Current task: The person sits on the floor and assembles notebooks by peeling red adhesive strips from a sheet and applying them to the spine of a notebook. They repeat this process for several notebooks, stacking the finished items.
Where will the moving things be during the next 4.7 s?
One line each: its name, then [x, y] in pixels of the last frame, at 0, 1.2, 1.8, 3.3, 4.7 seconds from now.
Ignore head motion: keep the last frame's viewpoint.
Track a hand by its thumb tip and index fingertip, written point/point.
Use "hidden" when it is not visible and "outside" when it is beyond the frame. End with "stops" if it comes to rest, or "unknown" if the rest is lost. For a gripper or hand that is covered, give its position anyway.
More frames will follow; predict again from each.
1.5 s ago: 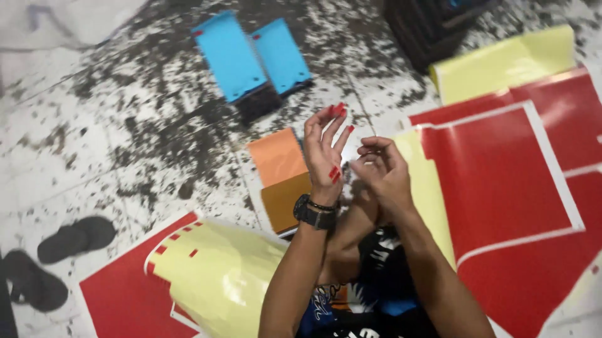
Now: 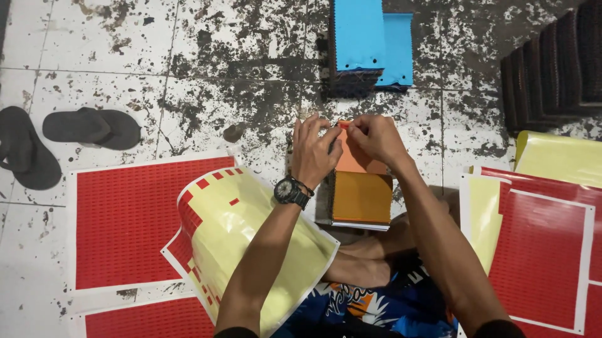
left hand: [338, 139]/[338, 132] [333, 141]/[340, 113] [338, 136]/[336, 134] [317, 129]/[323, 116] [337, 127]/[340, 126]

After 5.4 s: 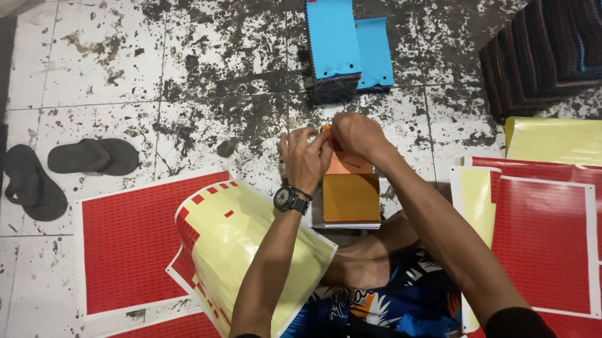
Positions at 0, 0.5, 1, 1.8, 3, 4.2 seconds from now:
left hand: [324, 143]/[327, 136] [321, 140]/[327, 131] [308, 136]/[310, 115] [316, 137]/[318, 120] [320, 146]/[325, 136] [325, 114]/[336, 108]
right hand: [336, 138]/[339, 136] [341, 133]/[344, 125] [339, 153]/[337, 145] [336, 144]/[334, 143] [333, 134]/[334, 135] [329, 159]/[326, 155]

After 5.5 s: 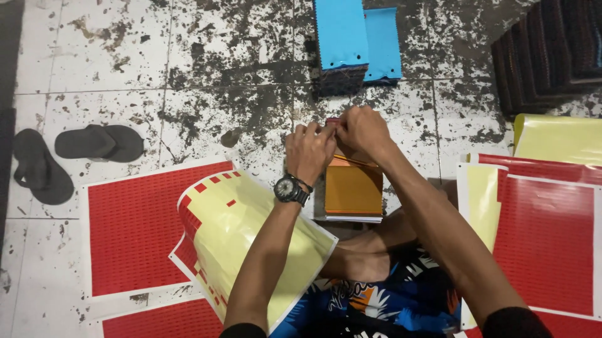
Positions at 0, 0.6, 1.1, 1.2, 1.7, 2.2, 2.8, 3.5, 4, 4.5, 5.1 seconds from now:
left hand: [328, 136]/[331, 130] [318, 126]/[318, 118] [326, 108]/[345, 102] [323, 109]/[339, 103] [328, 139]/[328, 135] [327, 140]/[331, 130] [326, 140]/[330, 121] [327, 146]/[334, 136] [327, 135]/[335, 134] [318, 130]/[332, 130] [337, 149]/[339, 138]
right hand: [340, 133]/[341, 131] [349, 125]/[351, 127] [334, 156]/[332, 154] [336, 156]/[334, 154] [340, 128]/[340, 126] [340, 130]/[343, 131] [352, 133]/[351, 132] [351, 167]/[347, 140] [350, 140]/[345, 118] [355, 137]/[352, 126] [355, 208]/[352, 203]

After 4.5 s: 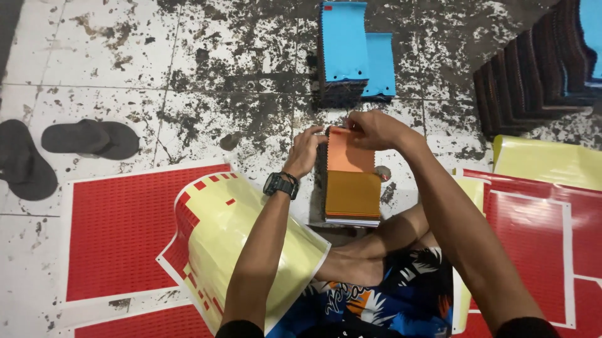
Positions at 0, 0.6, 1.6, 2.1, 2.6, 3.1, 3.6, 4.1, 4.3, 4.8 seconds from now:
left hand: [318, 135]/[330, 137] [336, 154]/[337, 144] [355, 140]/[350, 132] [461, 239]/[472, 201] [463, 235]/[477, 203] [470, 224]/[468, 206] [465, 223]/[480, 188] [461, 229]/[475, 187] [469, 222]/[467, 188] [473, 220]/[469, 191]
right hand: [354, 143]/[351, 133] [353, 208]/[351, 203] [471, 210]/[483, 200] [462, 218]/[469, 215] [463, 216]/[467, 212] [470, 221]/[472, 213] [460, 215]/[466, 211] [463, 215]/[468, 214] [463, 226]/[471, 215] [471, 214]/[468, 212]

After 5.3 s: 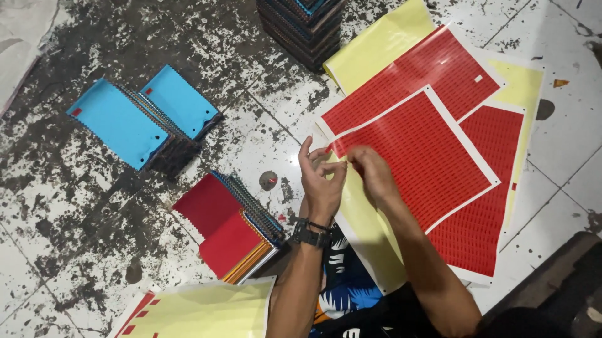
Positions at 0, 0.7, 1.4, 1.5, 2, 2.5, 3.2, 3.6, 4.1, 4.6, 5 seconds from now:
left hand: [343, 167]/[308, 140] [336, 148]/[310, 123] [345, 156]/[317, 129] [347, 157]/[317, 132] [340, 155]/[312, 135] [351, 159]/[319, 133] [347, 167]/[328, 132] [339, 182]/[328, 139] [293, 142]/[292, 124] [332, 164]/[305, 135] [335, 167]/[308, 136]
right hand: [356, 156]/[345, 158] [339, 162]/[344, 154] [354, 153]/[351, 153] [352, 154]/[348, 156] [350, 155]/[347, 159] [366, 148]/[351, 143] [347, 155]/[345, 155] [360, 149]/[351, 149] [315, 182]/[317, 180] [334, 151]/[343, 144] [341, 149]/[343, 146]

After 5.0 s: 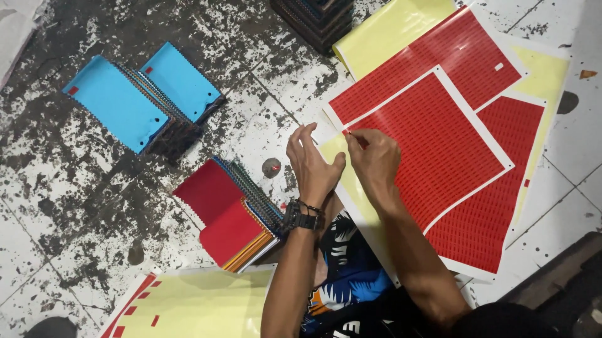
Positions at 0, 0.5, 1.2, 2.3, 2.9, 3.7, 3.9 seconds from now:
multicolored fabric swatch book: [229, 215] [229, 215] [229, 215] [229, 215] [229, 215] [239, 208] [241, 207]
left hand: [342, 158]/[315, 125] [282, 133]/[283, 120] [341, 158]/[307, 126] [195, 176]/[219, 157] [152, 220]/[188, 204] [202, 200]/[198, 194] [203, 201]/[199, 194]
right hand: [349, 139]/[352, 136] [331, 166]/[332, 165] [342, 139]/[347, 132] [255, 169]/[254, 152] [193, 209]/[194, 207] [202, 184]/[204, 182] [205, 181]/[208, 179]

